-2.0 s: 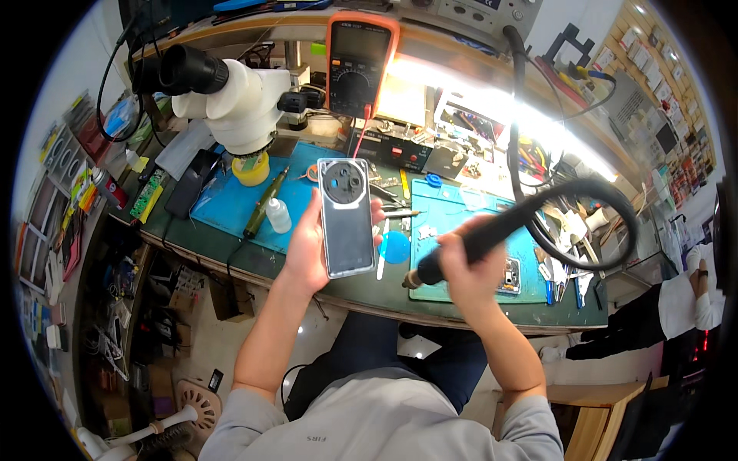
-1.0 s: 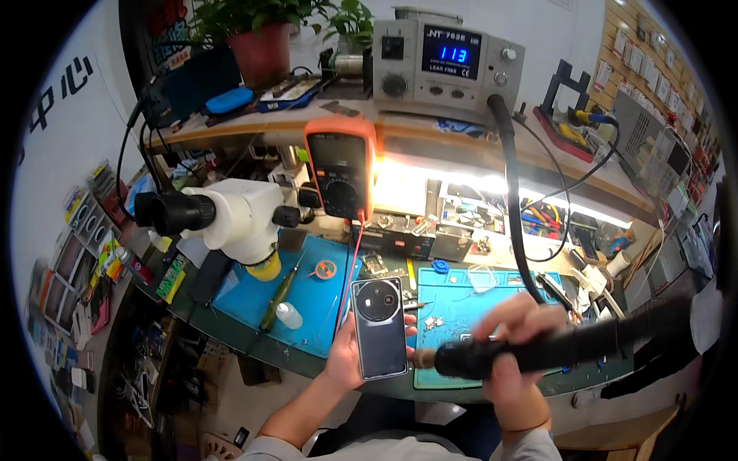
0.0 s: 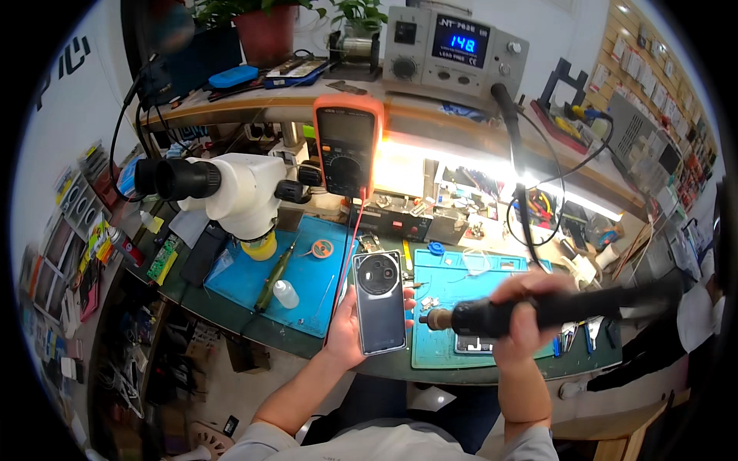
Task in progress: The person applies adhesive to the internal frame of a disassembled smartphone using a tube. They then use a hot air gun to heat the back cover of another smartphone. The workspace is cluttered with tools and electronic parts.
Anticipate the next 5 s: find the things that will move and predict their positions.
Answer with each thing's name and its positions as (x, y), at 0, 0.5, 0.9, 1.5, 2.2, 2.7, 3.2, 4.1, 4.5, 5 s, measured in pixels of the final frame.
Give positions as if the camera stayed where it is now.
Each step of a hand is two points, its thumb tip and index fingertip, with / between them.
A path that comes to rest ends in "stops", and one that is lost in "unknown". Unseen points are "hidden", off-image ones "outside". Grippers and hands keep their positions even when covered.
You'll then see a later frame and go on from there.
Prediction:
black hot air gun: (525, 313) (498, 328) (492, 319) (511, 309) (520, 302) (522, 307) (521, 314) (510, 327) (510, 336) (508, 349)
silver-edged phone back cover with round camera module: (379, 302) (392, 314) (392, 315) (392, 310) (390, 309) (388, 306) (387, 306) (382, 305) (379, 303) (374, 300)
left hand: (352, 283)/(399, 279) (362, 292)/(406, 298) (364, 293)/(407, 294) (363, 291)/(414, 293) (361, 291)/(410, 288) (361, 291)/(403, 283) (356, 289)/(403, 287) (349, 285)/(394, 277) (345, 283)/(388, 274) (338, 280)/(380, 270)
right hand: (523, 306)/(534, 280) (456, 349)/(502, 313) (455, 336)/(502, 304) (477, 318)/(519, 291) (500, 304)/(527, 279) (486, 305)/(524, 283) (479, 313)/(516, 290) (462, 328)/(502, 304) (463, 340)/(498, 313) (454, 354)/(487, 327)

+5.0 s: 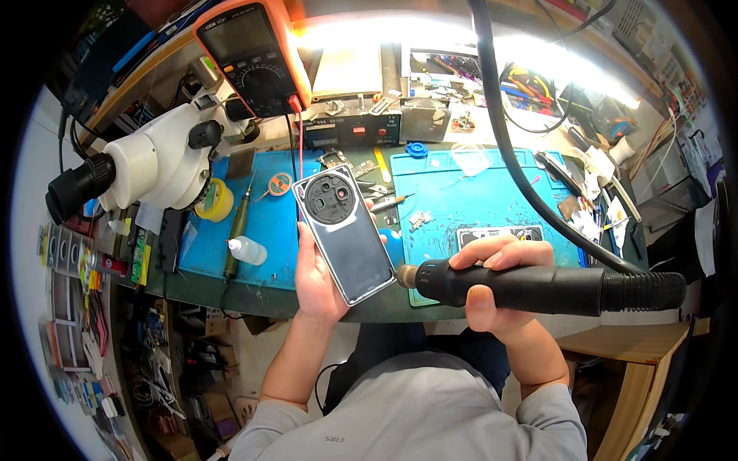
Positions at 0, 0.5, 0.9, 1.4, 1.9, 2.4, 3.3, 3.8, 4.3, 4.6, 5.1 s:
black hot air gun: (528, 288) (517, 300) (503, 306) (496, 289) (489, 233) (501, 188) hidden hidden hidden hidden hidden
silver-edged phone back cover with round camera module: (346, 235) (343, 237) (344, 235) (349, 236) (361, 246) (362, 246) (395, 271) (400, 266) (422, 260) stops
left hand: (296, 221)/(346, 195) (294, 221)/(342, 193) (293, 221)/(345, 195) (298, 221)/(355, 197) (292, 228)/(372, 207) (292, 228)/(378, 208) (380, 218)/(409, 245) (409, 257)/(386, 218) (438, 286)/(430, 234) (474, 372)/(496, 365) (473, 367)/(474, 336)
right hand: (452, 302)/(495, 256) (438, 320)/(486, 270) (424, 338)/(466, 276) (414, 322)/(463, 254) (400, 253)/(470, 187) (436, 185)/(490, 140) unknown

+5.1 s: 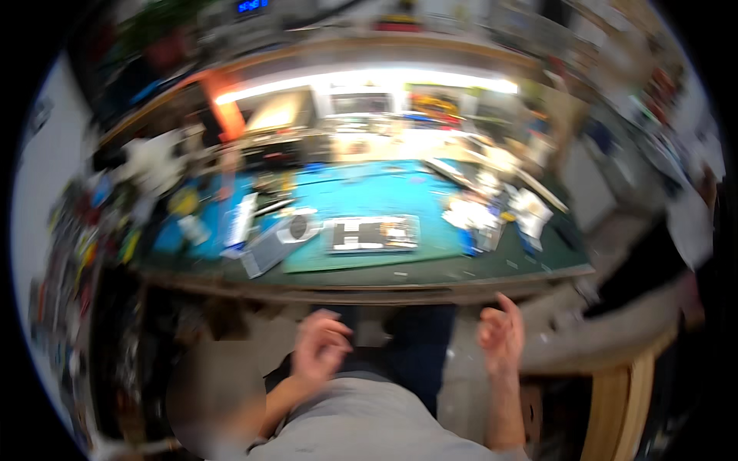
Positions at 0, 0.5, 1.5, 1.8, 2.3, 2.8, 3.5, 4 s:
dark phone back cover with blue-rimmed round cutout: hidden hidden hidden hidden hidden hidden (566, 72) (601, 125)
left hand: (337, 346)/(337, 317) (425, 326)/(448, 269) (252, 311)/(311, 262) (245, 283)/(295, 293) (246, 259)/(272, 292) (242, 258)/(265, 292) (230, 260)/(257, 302) (220, 276)/(259, 311)
right hand: (515, 317)/(497, 296) (599, 383)/(589, 339) (611, 303)/(584, 266) (600, 289)/(586, 294) (610, 313)/(597, 332) (608, 277)/(602, 276) (621, 191)/(598, 182) (610, 140)/(607, 140)

